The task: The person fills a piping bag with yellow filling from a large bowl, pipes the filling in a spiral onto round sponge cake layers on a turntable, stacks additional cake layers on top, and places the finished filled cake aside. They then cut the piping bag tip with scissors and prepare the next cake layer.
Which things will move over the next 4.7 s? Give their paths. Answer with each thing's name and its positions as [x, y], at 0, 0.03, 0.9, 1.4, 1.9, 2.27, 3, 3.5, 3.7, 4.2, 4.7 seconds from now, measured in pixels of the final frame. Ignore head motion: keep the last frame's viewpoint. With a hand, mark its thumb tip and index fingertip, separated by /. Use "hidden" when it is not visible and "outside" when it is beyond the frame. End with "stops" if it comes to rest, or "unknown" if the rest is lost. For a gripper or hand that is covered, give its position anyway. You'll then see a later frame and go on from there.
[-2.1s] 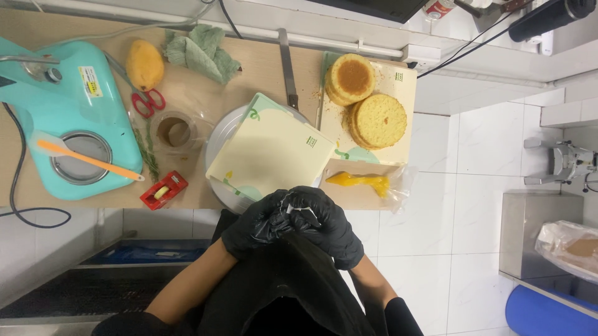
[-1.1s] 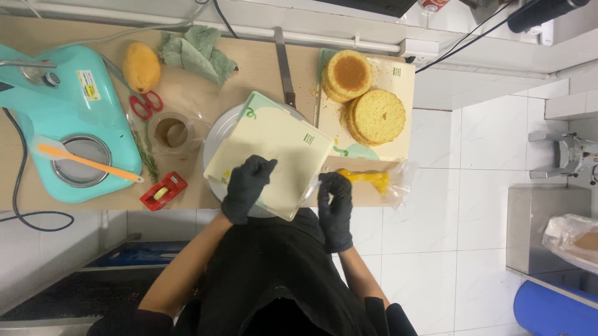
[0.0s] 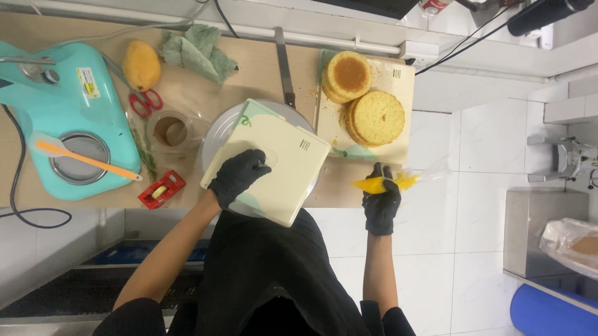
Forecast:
piping bag with yellow filling: [390, 183] [392, 184] [310, 113] [293, 136] [252, 117] [297, 144] [355, 109] [332, 117] [316, 118] [328, 117] [389, 186]
left hand: [267, 168]/[260, 161] [265, 170]/[258, 161] [252, 183]/[242, 159] [249, 183]/[241, 157] [253, 185]/[235, 151] [251, 186]/[234, 150] [249, 187]/[233, 151] [248, 187]/[233, 151] [248, 186]/[233, 151] [249, 186]/[233, 151] [212, 168]/[200, 152]
right hand: [384, 180]/[384, 169] [385, 181]/[387, 167] [286, 131]/[282, 132] [275, 153]/[273, 156] [246, 140]/[244, 139] [286, 163]/[280, 158] [336, 116]/[330, 127] [309, 129]/[305, 144] [296, 134]/[291, 140] [303, 128]/[299, 137] [378, 176]/[378, 174]

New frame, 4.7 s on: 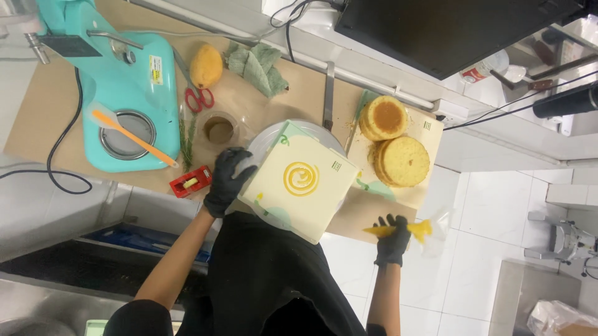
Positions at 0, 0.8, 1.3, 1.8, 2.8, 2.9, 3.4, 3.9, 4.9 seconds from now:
piping bag with yellow filling: [409, 230] [382, 216] stops
round sponge layer with browned top: [387, 116] [387, 116] [395, 123] [397, 120] [315, 181] [315, 181] [313, 178] [306, 177] [297, 183]
left hand: [256, 171]/[250, 155] [253, 170]/[252, 161] [231, 202]/[229, 194] [276, 182]/[275, 170] [294, 183]/[286, 164] [295, 184]/[287, 163] [298, 187]/[296, 167] [230, 140]/[210, 125] [205, 145]/[215, 143]
right hand: [400, 218]/[399, 216] [391, 194]/[386, 198] [398, 121]/[412, 121] [399, 119]/[406, 106] [325, 184]/[337, 168] [324, 184]/[336, 167] [315, 189]/[331, 161] [304, 191]/[317, 162] [227, 125]/[231, 124]

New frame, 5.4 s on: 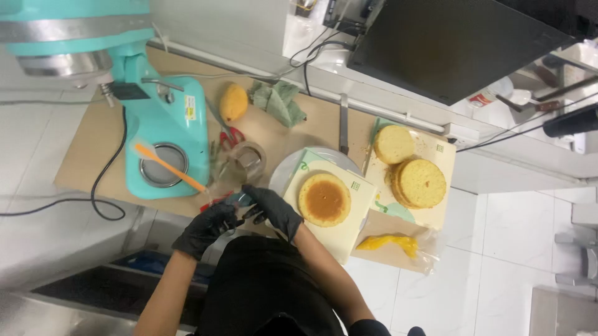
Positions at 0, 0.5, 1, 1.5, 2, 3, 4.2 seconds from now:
red-handled scissors: [227, 132] [227, 132] [227, 132] [227, 132] hidden hidden [253, 206]
clear plastic cake collar strip: [234, 196] [231, 223] [213, 233] [211, 251] [225, 256] [239, 259] [220, 252]
left hand: [221, 205]/[229, 204] [192, 208]/[208, 201] [200, 207]/[216, 192] [194, 218]/[203, 221] [212, 231]/[220, 237] [243, 246]/[239, 249] [211, 228]/[217, 233]
right hand: [244, 192]/[240, 201] [242, 198]/[239, 178] [238, 239]/[226, 230] [247, 116]/[248, 116] [243, 126]/[242, 113] [240, 142]/[246, 136] [265, 200]/[261, 212]

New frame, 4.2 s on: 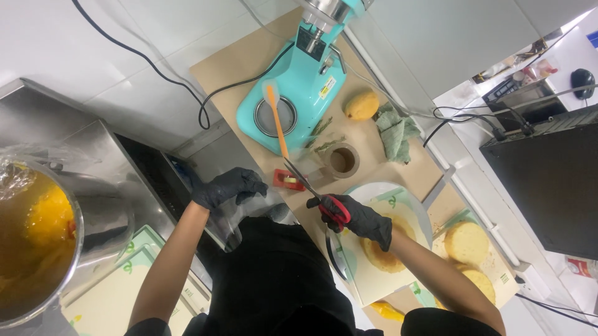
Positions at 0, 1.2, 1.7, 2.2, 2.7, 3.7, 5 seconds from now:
red-handled scissors: [319, 197] [339, 174] [350, 139] stops
red tape dispenser: [290, 180] [290, 180] [290, 180] [290, 180] [290, 180] [290, 180] [276, 200]
clear plastic cake collar strip: [250, 210] [248, 211] [283, 189] [356, 225] [350, 275] [360, 248] [367, 250]
left hand: [261, 186]/[261, 194] [256, 193]/[257, 201] [288, 166]/[295, 157] [357, 209]/[355, 178] [341, 228]/[332, 191] [364, 215]/[372, 195] [265, 208]/[279, 188]
right hand: [326, 200]/[310, 207] [332, 182]/[339, 167] [322, 189]/[313, 175] [370, 237]/[375, 227] [420, 270]/[419, 273] [384, 211]/[398, 192] [279, 210]/[282, 199]

